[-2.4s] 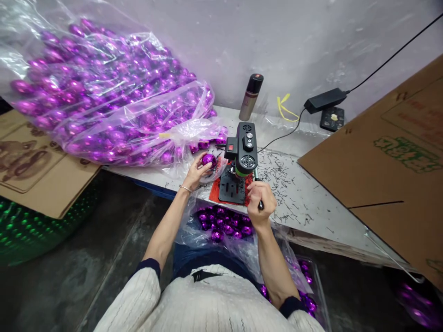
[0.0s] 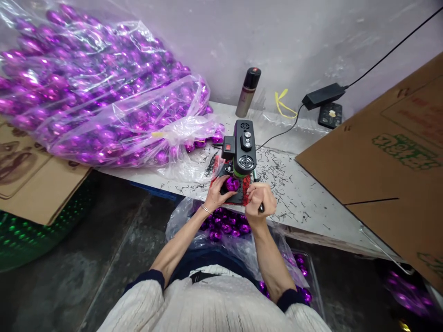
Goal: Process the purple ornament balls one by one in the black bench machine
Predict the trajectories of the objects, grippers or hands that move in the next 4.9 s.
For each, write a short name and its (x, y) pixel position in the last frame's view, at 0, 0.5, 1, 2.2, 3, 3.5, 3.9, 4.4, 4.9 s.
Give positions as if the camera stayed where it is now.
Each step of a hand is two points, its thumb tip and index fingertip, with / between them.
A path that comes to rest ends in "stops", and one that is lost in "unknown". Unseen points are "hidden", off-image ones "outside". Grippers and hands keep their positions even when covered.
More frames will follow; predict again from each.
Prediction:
black machine lever handle: (262, 207) (256, 207) (255, 208) (264, 203) (254, 209) (252, 208) (268, 198) (259, 205) (260, 206)
purple ornament ball: (199, 144) (199, 144) hidden (230, 182) (232, 183) (232, 183) (231, 187) hidden hidden
left hand: (236, 193)/(231, 177) (208, 163)/(211, 155) unknown
right hand: (254, 191)/(246, 199) (251, 195)/(243, 202) (250, 194)/(243, 202) (258, 186)/(248, 194) (249, 199)/(242, 202) (248, 200)/(242, 203) (259, 182)/(250, 194) (254, 190)/(245, 200) (254, 189)/(245, 199)

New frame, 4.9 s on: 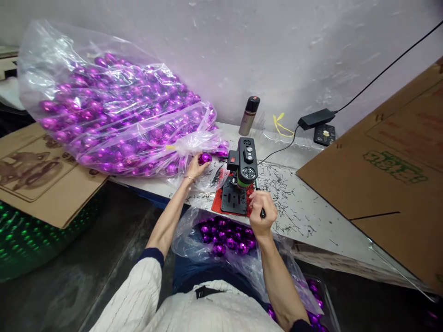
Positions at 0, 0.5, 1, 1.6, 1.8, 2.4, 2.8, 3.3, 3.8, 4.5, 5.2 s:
black machine lever handle: (263, 213) (269, 206) (267, 209) (258, 218) (258, 218) (251, 218) (269, 205) (262, 213) (261, 215) (261, 214) (271, 204)
purple ornament ball: (205, 159) (228, 192) (236, 193) (237, 193) (237, 193) (236, 194) (238, 208) hidden hidden hidden hidden
purple ornament ball: (223, 151) (223, 151) (223, 151) (223, 151) (223, 151) (223, 151) (223, 151) (223, 151) (220, 154) (216, 186) (226, 190)
left hand: (209, 164)/(205, 156) (232, 197)/(226, 186) (240, 202)/(235, 186) (240, 203)/(235, 187) (240, 203)/(235, 187) (240, 201)/(235, 186) (238, 217)/(237, 199) (221, 167)/(222, 164) (224, 153)/(221, 151) (214, 184)/(214, 178) (231, 194)/(225, 184)
right hand: (257, 197)/(250, 207) (262, 190)/(254, 201) (259, 194)/(252, 202) (253, 206)/(246, 209) (253, 207)/(246, 210) (250, 208)/(244, 212) (262, 190)/(254, 201) (256, 199)/(249, 208) (256, 200)/(249, 210) (256, 200)/(249, 209) (262, 188)/(255, 200)

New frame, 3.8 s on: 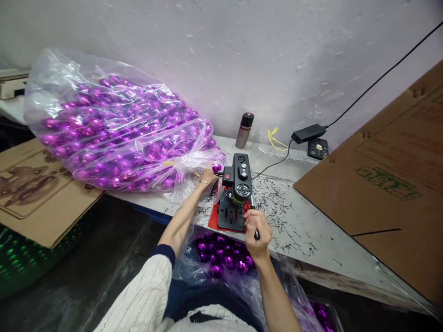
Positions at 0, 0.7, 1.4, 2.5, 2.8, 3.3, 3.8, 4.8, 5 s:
black machine lever handle: (257, 234) (258, 234) (266, 223) (255, 237) (254, 237) (266, 225) (258, 234) stops
purple ornament ball: (217, 169) (212, 202) (223, 206) (234, 209) (234, 209) (231, 212) hidden hidden hidden
left hand: (221, 166)/(218, 165) (211, 199)/(211, 192) (228, 209)/(222, 198) (238, 217)/(231, 201) (238, 217)/(231, 201) (237, 220)/(229, 202) (216, 197)/(220, 189) (197, 170)/(195, 163) (200, 168)/(200, 163)
right hand: (252, 218)/(244, 228) (251, 218)/(245, 228) (256, 207)/(250, 219) (249, 225)/(243, 228) (250, 227)/(244, 229) (257, 210)/(249, 218) (252, 218)/(245, 227) stops

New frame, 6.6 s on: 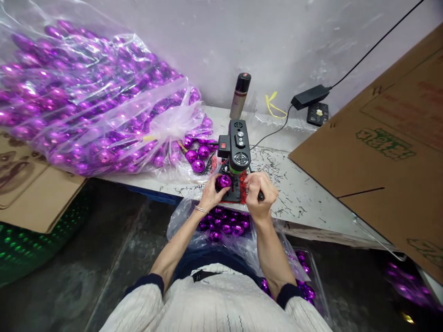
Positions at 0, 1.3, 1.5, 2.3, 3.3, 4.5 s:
black machine lever handle: (261, 196) (250, 205) (252, 205) (255, 201) (261, 197) (259, 200)
purple ornament ball: (198, 166) (198, 166) (198, 166) (199, 167) (211, 173) (230, 182)
left hand: (229, 187)/(223, 175) (234, 190)/(228, 175) (234, 189)/(228, 174) (199, 163)/(194, 161) (214, 174)/(211, 166) (234, 190)/(228, 174)
right hand: (253, 179)/(246, 189) (244, 197)/(238, 199) (248, 191)/(241, 196) (250, 186)/(242, 195) (253, 181)/(245, 191) (251, 185)/(244, 193)

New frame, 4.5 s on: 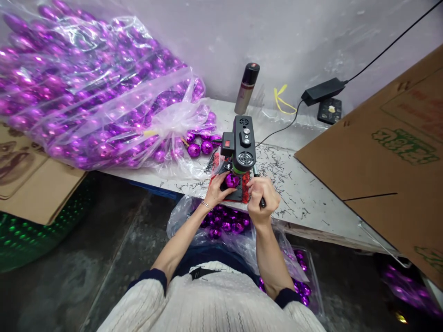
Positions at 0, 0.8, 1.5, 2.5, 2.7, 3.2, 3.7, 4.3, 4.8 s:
black machine lever handle: (262, 202) (252, 207) (260, 204) (266, 197) (265, 200) (263, 202) (257, 205) (252, 206) (248, 206)
purple ornament ball: (194, 150) (194, 150) (194, 150) (218, 177) (226, 179) (229, 182) stops
left hand: (236, 189)/(230, 172) (236, 190)/(230, 173) (225, 218)/(231, 208) (223, 178)/(216, 171) (231, 185)/(223, 174) (235, 188)/(228, 175) stops
right hand: (255, 187)/(246, 194) (249, 195)/(242, 199) (255, 187)/(247, 196) (258, 180)/(251, 191) (257, 183)/(249, 192) (255, 185)/(247, 193) (250, 191)/(244, 197) (249, 197)/(242, 200) (247, 196)/(240, 201)

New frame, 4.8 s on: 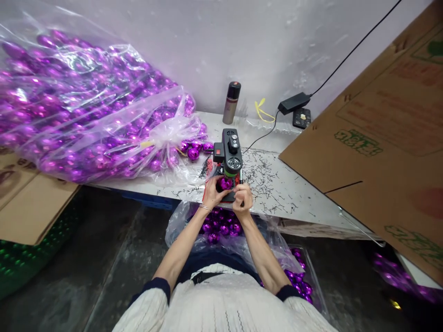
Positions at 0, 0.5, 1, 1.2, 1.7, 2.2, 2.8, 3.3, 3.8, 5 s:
black machine lever handle: (242, 203) (253, 194) (250, 197) (250, 197) (251, 197) (251, 196) (256, 190) (257, 190) (254, 196) (249, 201)
purple ornament ball: (193, 153) (193, 153) (192, 153) (193, 153) (202, 168) (208, 168) (215, 178) (225, 183) stops
left hand: (231, 190)/(223, 178) (228, 224)/(234, 213) (198, 156)/(190, 147) (199, 155)/(192, 148) (205, 167)/(200, 161) (207, 175)/(206, 161) (216, 181)/(212, 173) (227, 190)/(222, 176) (230, 191)/(225, 176) (231, 191)/(225, 176)
right hand: (240, 194)/(235, 199) (247, 180)/(241, 192) (245, 184)/(238, 193) (245, 184)/(238, 193) (245, 183)/(239, 192) (245, 183)/(239, 191) (247, 176)/(242, 187) (248, 176)/(241, 186) (246, 183)/(239, 190) (246, 188)/(240, 196)

